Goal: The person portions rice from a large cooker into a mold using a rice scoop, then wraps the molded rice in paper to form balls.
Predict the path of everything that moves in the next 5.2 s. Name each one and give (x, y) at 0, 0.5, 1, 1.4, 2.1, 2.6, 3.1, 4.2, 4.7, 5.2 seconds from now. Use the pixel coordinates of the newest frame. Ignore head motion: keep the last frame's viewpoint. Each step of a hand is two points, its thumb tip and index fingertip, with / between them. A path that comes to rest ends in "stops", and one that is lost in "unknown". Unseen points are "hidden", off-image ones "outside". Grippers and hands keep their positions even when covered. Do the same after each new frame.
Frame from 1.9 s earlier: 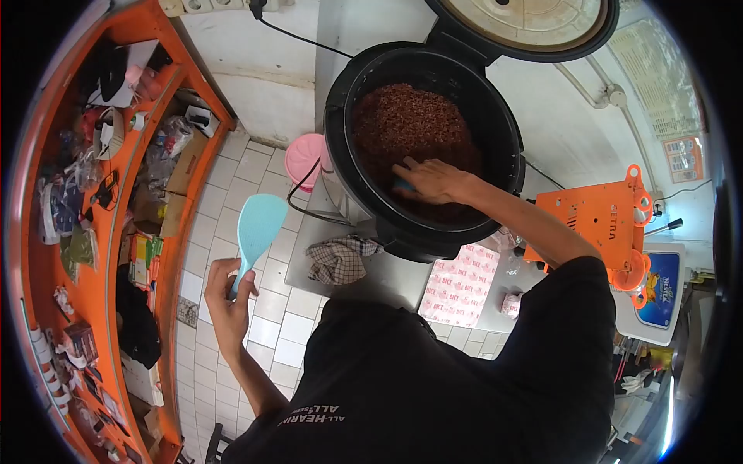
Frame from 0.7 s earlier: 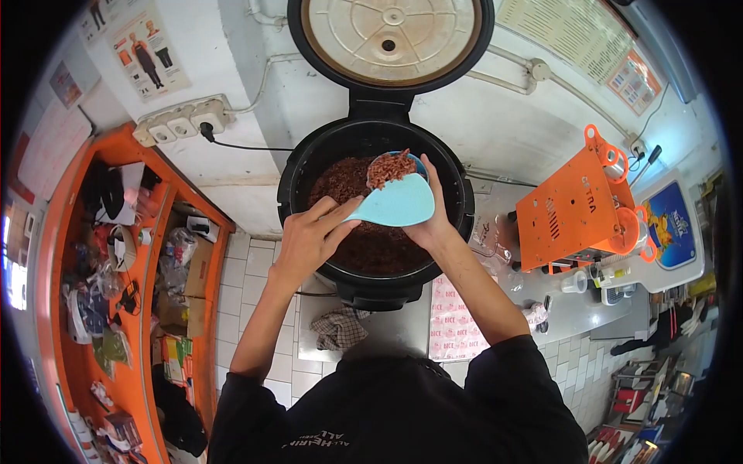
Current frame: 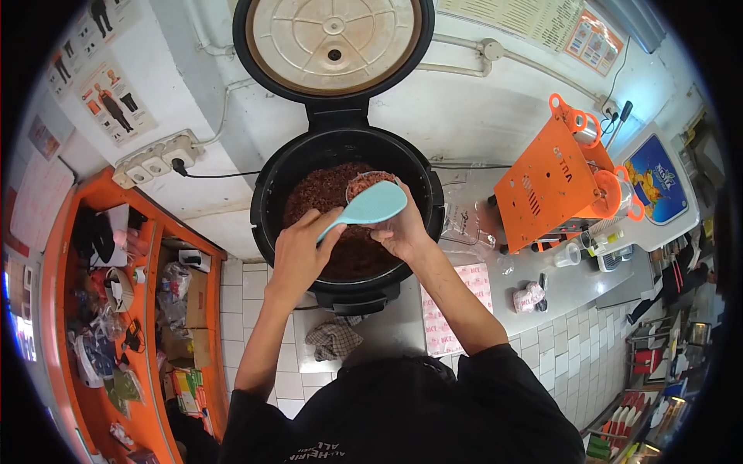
light blue rice scoop: (369, 206) (347, 181) (353, 186) (320, 188) (331, 232) stops
blue cup mold: (371, 189) (372, 201) (374, 201) (403, 215) (448, 311) (490, 292) (520, 275) stops
molded red rice portion: (368, 183) (376, 202) (381, 207) (421, 222) (476, 289) (498, 318) stops
left hand: (343, 227)/(339, 212) (333, 213)/(333, 196) (333, 215)/(332, 197) (329, 216)/(312, 211) (444, 344)/(434, 311) (432, 289)/(422, 273) (437, 284)/(436, 274) (447, 352)/(450, 340) stops
right hand: (398, 179)/(370, 188) (398, 187)/(368, 188) (401, 197)/(386, 182) (442, 216)/(412, 203) (448, 325)/(451, 302) (486, 303)/(505, 283) (486, 284)/(493, 259) (473, 321)/(462, 309) stops

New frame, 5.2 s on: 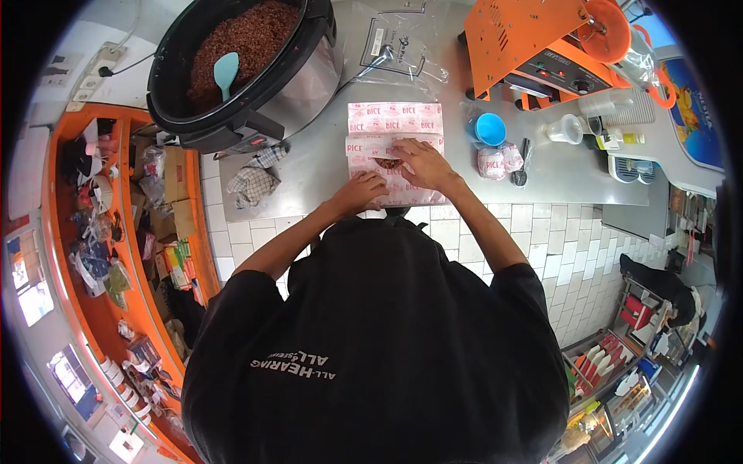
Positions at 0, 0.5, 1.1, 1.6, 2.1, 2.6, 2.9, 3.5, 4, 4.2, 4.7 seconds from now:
pink printed rice wrapper: (395, 168) (395, 167) (391, 161) (392, 156) (393, 149) (384, 142) (394, 150) (389, 150) (390, 165) (390, 153) (406, 148)
left hand: (381, 208)/(383, 197) (380, 201)/(380, 195) (379, 176)/(379, 172) (384, 163)/(384, 156) (374, 155)/(373, 150) (371, 150)/(365, 141) (377, 165)/(373, 156) (372, 154)/(370, 142) (380, 163)/(381, 153) (379, 158)/(378, 147) (425, 174)/(416, 140)
right hand: (404, 169)/(393, 153) (403, 170)/(393, 153) (404, 174)/(407, 166) (401, 171)/(401, 160) (410, 151)/(411, 143) (402, 134)/(403, 132) (410, 157)/(409, 151) (408, 150)/(401, 139) (402, 176)/(398, 153) (404, 167)/(403, 146) (433, 134)/(425, 136)

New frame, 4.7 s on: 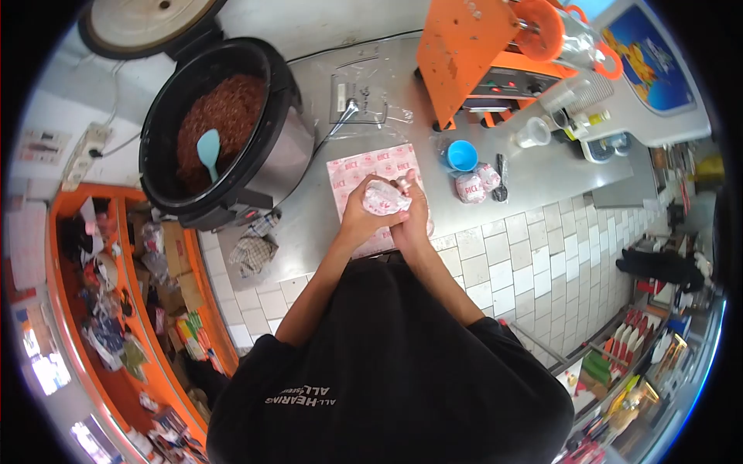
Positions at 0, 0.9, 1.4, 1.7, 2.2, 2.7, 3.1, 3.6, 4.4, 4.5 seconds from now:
pink printed rice wrapper: (384, 197) (426, 191) (450, 190) (460, 184) (460, 187) (461, 187) (470, 190) (467, 196) hidden hidden
paper-wrapped rice ball: (470, 188) (470, 188) (472, 186) (482, 182) stops
left hand: (407, 217)/(392, 188) (432, 187)/(423, 176) (461, 194)/(446, 187) (467, 188)/(445, 183) (465, 194)/(450, 173) (455, 179)/(450, 174) (461, 182)/(458, 178) (472, 199)/(463, 186) (378, 210)/(378, 202) (363, 221)/(365, 215)
right hand: (406, 178)/(399, 182) (454, 185)/(447, 176) (468, 199)/(483, 171) (479, 193)/(495, 168) (478, 200)/(481, 200) (458, 204)/(462, 192) (465, 203)/(470, 191) (465, 202)/(469, 195) (237, 155)/(242, 150) (214, 159)/(219, 155)

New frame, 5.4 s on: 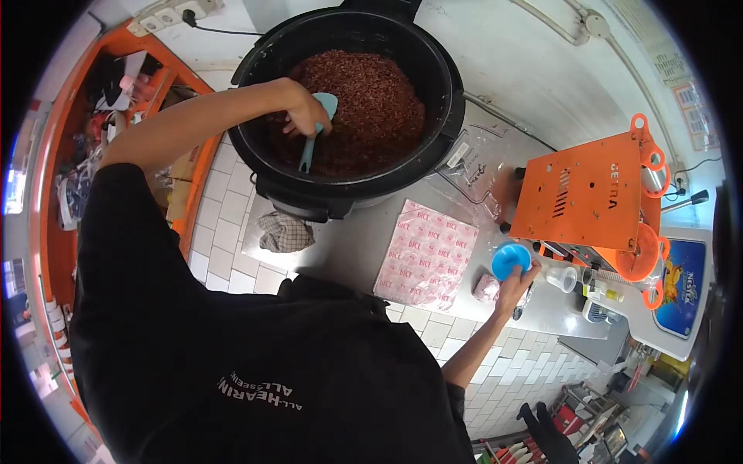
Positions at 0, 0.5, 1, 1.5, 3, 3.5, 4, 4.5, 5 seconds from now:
light blue rice scoop: (318, 122) (307, 70) (150, 204) (168, 187) (362, 111) (371, 91) (318, 111) stops
blue cup mold: (511, 262) (375, 94) (362, 125) (295, 145) (361, 88) (358, 101) (462, 245) (415, 258) (457, 256)
molded red rice portion: hidden hidden hidden hidden (352, 70) (352, 104) (463, 246) (442, 258) (425, 267)
left hand: (309, 135)/(318, 135) (253, 84)/(271, 81) (125, 217)/(153, 195) (142, 195)/(163, 188) (272, 93)/(284, 86) (282, 92)/(293, 82) (361, 178)/(350, 142) (407, 288)/(402, 249) (416, 237)/(417, 215)
right hand: (520, 262)/(526, 259) (369, 98)/(389, 79) (348, 128)/(367, 111) (273, 141)/(296, 140) (377, 78)/(338, 73) (386, 98)/(364, 69) (486, 262)/(460, 239) (408, 272)/(423, 251) (450, 273)/(478, 253)

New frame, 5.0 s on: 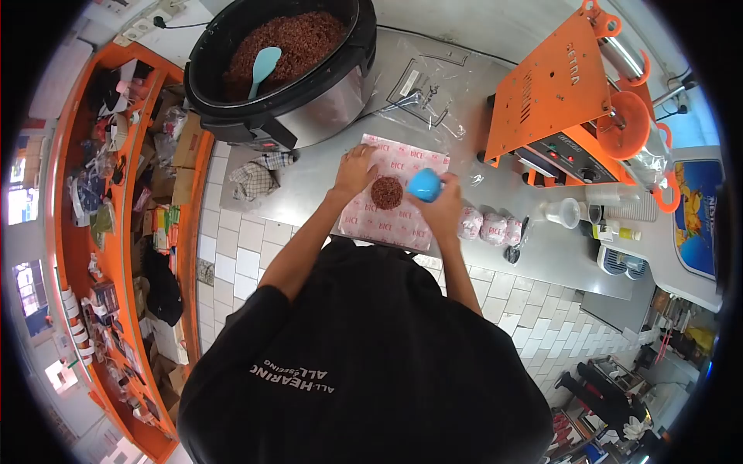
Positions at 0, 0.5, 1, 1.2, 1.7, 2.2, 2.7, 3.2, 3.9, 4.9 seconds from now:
blue cup mold: (425, 184) (485, 191) stops
left hand: (377, 169)/(375, 146) (384, 165)/(393, 154) (378, 164)/(388, 154) (375, 166)/(382, 155) (367, 188)/(370, 183) (378, 248)/(386, 231) (368, 246)/(380, 236) (366, 239)/(372, 229) (374, 193)/(381, 184) (367, 191)/(366, 181)
right hand: (411, 197)/(441, 173) (425, 175)/(438, 147) (418, 163)/(412, 155) (424, 165)/(419, 156) (407, 203)/(396, 191) (393, 213)/(395, 202) (393, 219)/(393, 208) (391, 217)/(393, 206) (400, 198)/(398, 197) (401, 176)/(403, 174)

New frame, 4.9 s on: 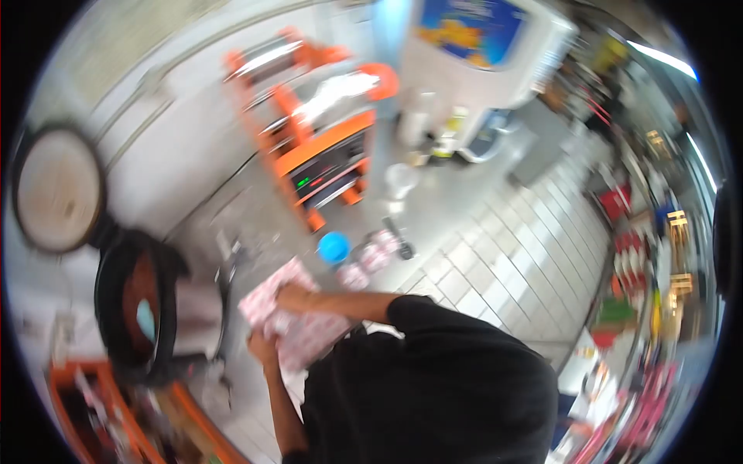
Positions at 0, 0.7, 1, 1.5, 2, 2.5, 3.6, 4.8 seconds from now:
pink printed rice wrapper: (352, 275) (352, 275) (352, 275) (352, 275) (352, 275) (352, 275) (352, 275) (381, 286)
pink printed rice wrapper: (282, 319) (286, 324) (282, 323) (287, 329) (264, 304) (254, 303) (338, 296) (353, 278)
left hand: (278, 335)/(270, 331) (287, 336)/(282, 332) (282, 324)/(278, 322) (284, 319)/(283, 317) (263, 299)/(259, 296) (270, 305)/(248, 290) (321, 285)/(334, 284) (350, 291)/(346, 277)
right hand: (283, 305)/(283, 301) (300, 315)/(293, 313) (280, 309)/(277, 303) (293, 323)/(284, 314) (276, 301)/(272, 289) (268, 288)/(258, 289) (336, 316)/(354, 283) (376, 283)/(395, 288)

